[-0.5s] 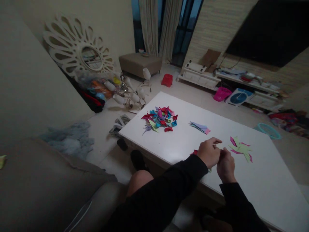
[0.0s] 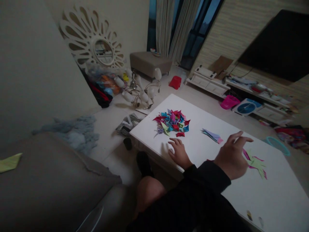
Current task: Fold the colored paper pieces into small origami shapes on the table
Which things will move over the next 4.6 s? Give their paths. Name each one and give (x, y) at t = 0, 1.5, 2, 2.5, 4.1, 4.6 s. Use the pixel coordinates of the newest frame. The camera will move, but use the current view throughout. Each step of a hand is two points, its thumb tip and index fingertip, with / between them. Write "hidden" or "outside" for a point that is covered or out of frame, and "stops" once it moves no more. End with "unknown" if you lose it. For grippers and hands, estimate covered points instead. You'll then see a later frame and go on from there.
lavender paper crane: (159, 131) hidden hidden (248, 168) (271, 185) (275, 207)

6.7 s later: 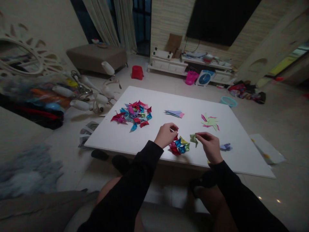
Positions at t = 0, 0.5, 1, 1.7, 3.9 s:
light green paper crane: (194, 139) (202, 139) (198, 137) (199, 139) (243, 151)
left hand: (176, 132)/(178, 130) (208, 140)/(202, 138) (206, 138)/(200, 136) (205, 140)/(201, 138) (195, 140)/(195, 135)
right hand: (196, 135)/(196, 134) (207, 137)/(211, 133) (206, 138)/(205, 138) (206, 141)/(206, 140) (249, 153)/(251, 153)

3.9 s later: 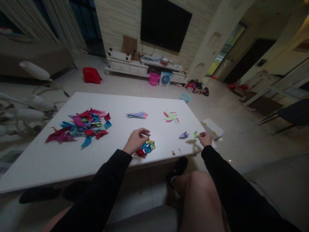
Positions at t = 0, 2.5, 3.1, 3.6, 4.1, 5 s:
magenta paper crane: (62, 135) (62, 135) (61, 138) (119, 129) (147, 129) (145, 133)
left hand: (150, 138)/(151, 133) (68, 151)/(67, 147) (65, 143)/(62, 139) (114, 134)/(111, 125) (145, 130)/(144, 126) unknown

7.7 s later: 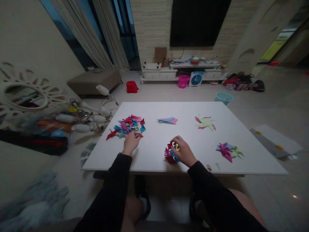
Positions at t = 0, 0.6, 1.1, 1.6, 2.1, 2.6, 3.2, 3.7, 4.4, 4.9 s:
red paper boat: (139, 135) (157, 138) (174, 140) (175, 143) (181, 143) (188, 147) stops
right hand: (173, 147)/(170, 145) (179, 146)/(177, 146) (183, 138)/(180, 138) (179, 146)/(177, 146) (183, 142)/(183, 143) (190, 147)/(190, 148) (189, 147)/(189, 148) (185, 147)/(187, 146) (190, 144)/(190, 145) (190, 144)/(190, 146)

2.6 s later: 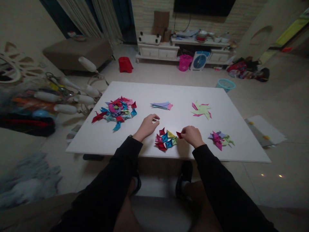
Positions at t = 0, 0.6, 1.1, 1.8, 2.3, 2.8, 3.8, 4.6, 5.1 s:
blue paper boat: (117, 127) (117, 127) (117, 127) hidden hidden hidden (159, 129) (158, 131) (157, 131)
left hand: (158, 122)/(160, 120) (155, 123)/(157, 122) (143, 123)/(143, 120) (127, 125)/(123, 124) unknown

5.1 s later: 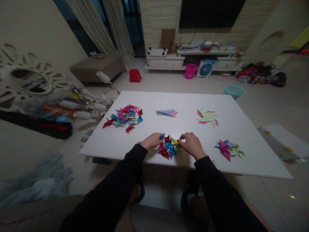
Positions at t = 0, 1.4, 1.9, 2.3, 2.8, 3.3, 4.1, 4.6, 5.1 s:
red paper boat: (130, 128) (151, 128) (163, 136) (167, 140) (170, 139) (180, 137) (173, 137) (174, 136) (177, 136)
left hand: (163, 140)/(164, 139) (153, 130)/(152, 134) (163, 134)/(164, 136) unknown
right hand: (180, 140)/(181, 141) (181, 139)/(181, 140) (176, 139)/(174, 139) (172, 143)/(168, 142) (172, 141)/(171, 143) (183, 136)/(182, 137) (177, 136)/(176, 137) (179, 136)/(179, 138) (184, 136)/(183, 137)

